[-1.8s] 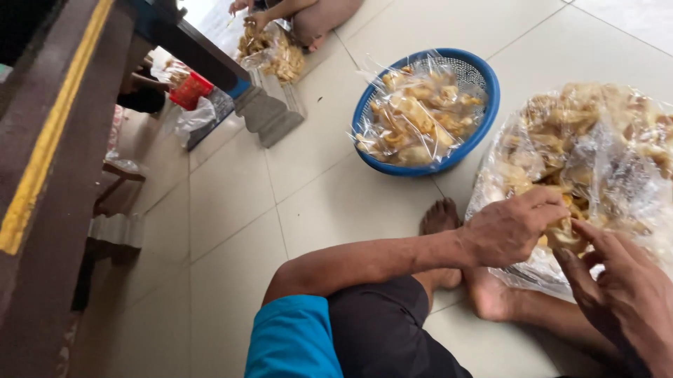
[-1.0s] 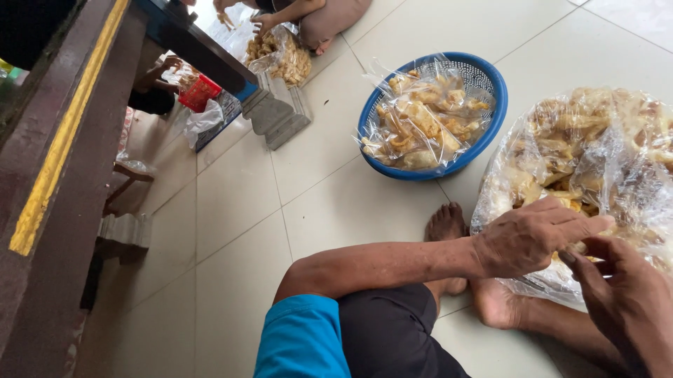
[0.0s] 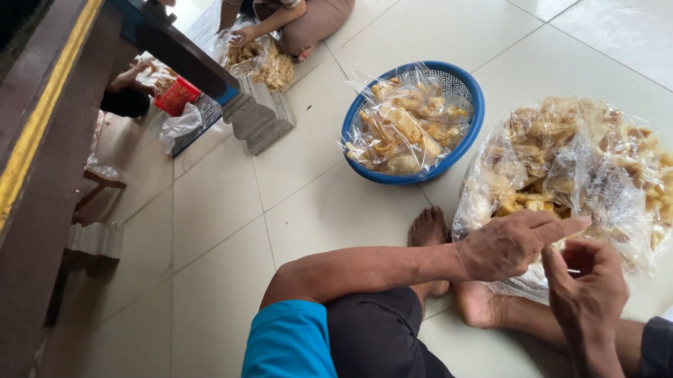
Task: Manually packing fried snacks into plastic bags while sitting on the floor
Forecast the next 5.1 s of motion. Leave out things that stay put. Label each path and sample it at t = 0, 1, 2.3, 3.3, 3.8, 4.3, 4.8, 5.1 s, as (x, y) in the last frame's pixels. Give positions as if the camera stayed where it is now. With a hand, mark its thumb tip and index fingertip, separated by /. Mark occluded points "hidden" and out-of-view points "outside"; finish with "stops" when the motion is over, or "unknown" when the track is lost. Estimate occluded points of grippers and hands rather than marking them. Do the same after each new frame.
small clear plastic bag of fried snacks: (547, 257) (518, 243) (500, 227) (484, 217) stops
left hand: (536, 243)/(582, 220) (513, 222)/(510, 227) (506, 223)/(491, 213) (477, 211)/(479, 214) (480, 215)/(484, 221) (477, 205)/(480, 213) (474, 210)/(479, 214) (474, 211)/(478, 214)
right hand: (551, 250)/(570, 250) (528, 261)/(527, 249) (515, 214)/(511, 220) (501, 231)/(516, 220) (578, 214)/(580, 206) (593, 208)/(609, 204) (496, 249)/(499, 245) (512, 241)/(521, 232)

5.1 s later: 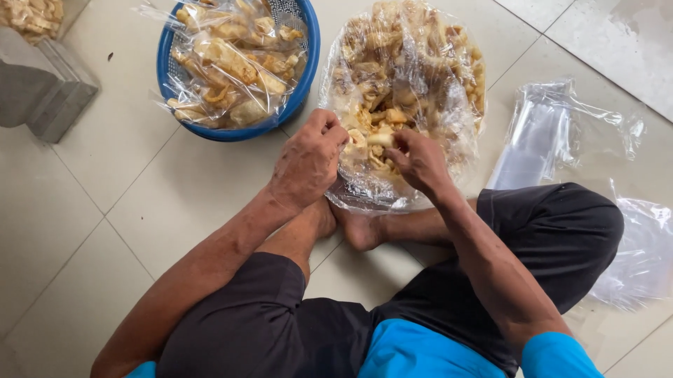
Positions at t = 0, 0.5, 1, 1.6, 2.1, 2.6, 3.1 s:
small clear plastic bag of fried snacks: (351, 150) (354, 157) (364, 155) (377, 159) (372, 161) (367, 160) outside
curved pale fried snack piece: (383, 140) (408, 114) (383, 148) (379, 149) hidden hidden hidden
left hand: (340, 141)/(344, 143) (344, 143)/(349, 150) (354, 148)/(357, 154) (368, 154)/(368, 162) (365, 154)/(366, 151) (366, 154)/(363, 161) outside
right hand: (386, 155)/(392, 144) (416, 128)/(420, 110) (395, 158)/(393, 134) (380, 160)/(387, 142) (384, 155)/(384, 157) (395, 159)/(405, 133) (458, 135)/(464, 127)

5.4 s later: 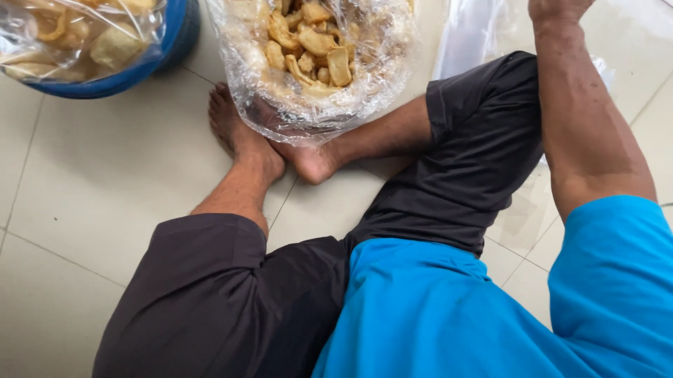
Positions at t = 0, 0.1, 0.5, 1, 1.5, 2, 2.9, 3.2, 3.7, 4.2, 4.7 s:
small clear plastic bag: hidden hidden hidden outside (451, 16) (246, 47) (260, 58) (242, 59) (255, 50) (251, 44) (271, 56)
left hand: (252, 93)/(230, 87) (249, 95)/(231, 90) (269, 84)/(249, 89) (319, 37)/(291, 23) (324, 77)/outside (208, 15)/(205, 16) (202, 40)/(218, 39) (194, 47)/(197, 39) (215, 43)/(224, 28) (218, 32)/(218, 20) (250, 88)/(248, 65)

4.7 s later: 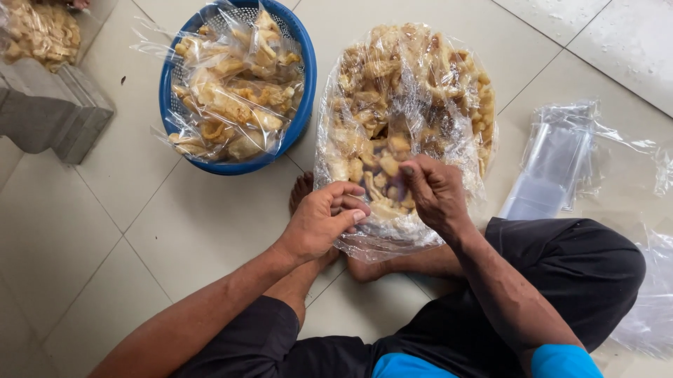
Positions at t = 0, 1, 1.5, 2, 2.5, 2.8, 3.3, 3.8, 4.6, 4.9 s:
small clear plastic bag: (384, 194) (361, 216) (362, 228) (371, 225) (379, 203) (371, 219) (382, 217) (380, 228) (382, 231) (389, 202)
left hand: (360, 213)/(364, 193) (340, 178)/(354, 189) (365, 204)/(367, 185) (367, 200)/(369, 183) (344, 194)/(340, 179) (360, 211)/(355, 195) (363, 210)/(367, 195) (360, 212)/(361, 190) (365, 205)/(360, 197) (369, 207)/(373, 204)
right hand: (399, 161)/(392, 183) (376, 200)/(378, 200) (388, 213)/(385, 217) (393, 201)/(390, 200) (416, 176)/(423, 163) (379, 211)/(382, 170) (405, 201)/(396, 194) (390, 210)/(393, 201) (386, 199)/(382, 198) (411, 158)/(407, 151)

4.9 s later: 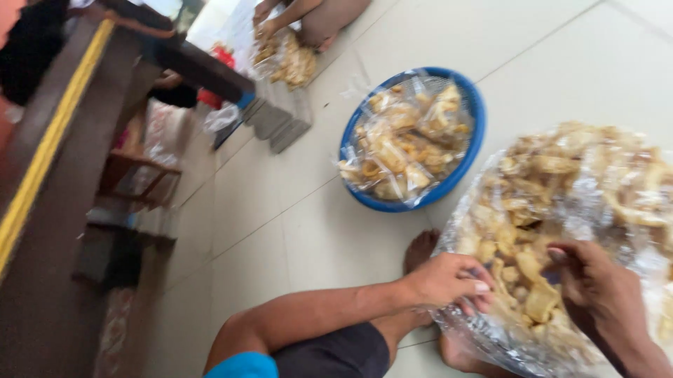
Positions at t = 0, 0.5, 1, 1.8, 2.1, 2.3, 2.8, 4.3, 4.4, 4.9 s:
small clear plastic bag: (510, 294) (492, 285) (500, 277) (500, 283) (501, 280) (502, 283) (509, 283) (478, 333) (490, 327) (492, 331)
left hand: (483, 288)/(489, 287) (470, 269)/(458, 277) (465, 258)/(468, 247) (510, 282)/(501, 264) (499, 271)/(501, 269) (503, 275)/(498, 266) (487, 261)/(513, 267) (464, 314)/(481, 322) stops
right hand: (560, 260)/(558, 250) (530, 265)/(538, 277) (544, 257)/(548, 261) (509, 282)/(507, 281) (503, 286)/(502, 285) (501, 286)/(510, 271) (532, 274)/(536, 269) (513, 340)/(514, 321) (515, 330)/(511, 310) (505, 352)/(496, 323)

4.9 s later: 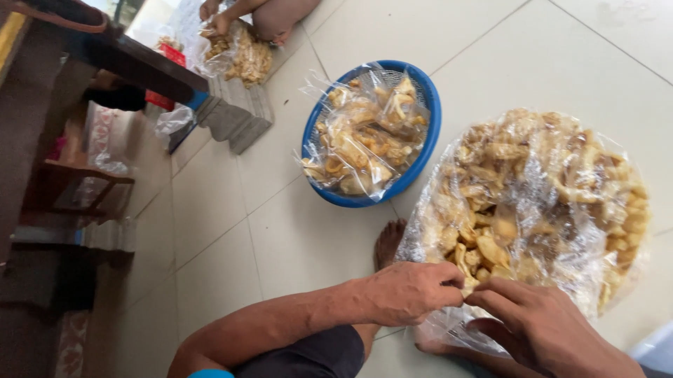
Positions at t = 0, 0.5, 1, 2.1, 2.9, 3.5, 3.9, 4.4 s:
small clear plastic bag: (463, 315) (459, 315) (452, 317) (466, 304) (473, 289) (464, 273) (454, 265) (456, 267)
left hand: (440, 303)/(452, 304) (444, 303)/(462, 299) (460, 304)/(477, 284) (465, 301)/(488, 275) (461, 301)/(459, 301) (462, 284)/(451, 284) (465, 286)/(443, 281) (456, 270)/(459, 280)
right hand: (477, 334)/(466, 307) (458, 338)/(475, 340) (465, 331)/(457, 330) (477, 297)/(478, 298) (487, 304)/(484, 293) (477, 259)/(471, 242) (470, 255)/(472, 246) (546, 252)/(537, 228)

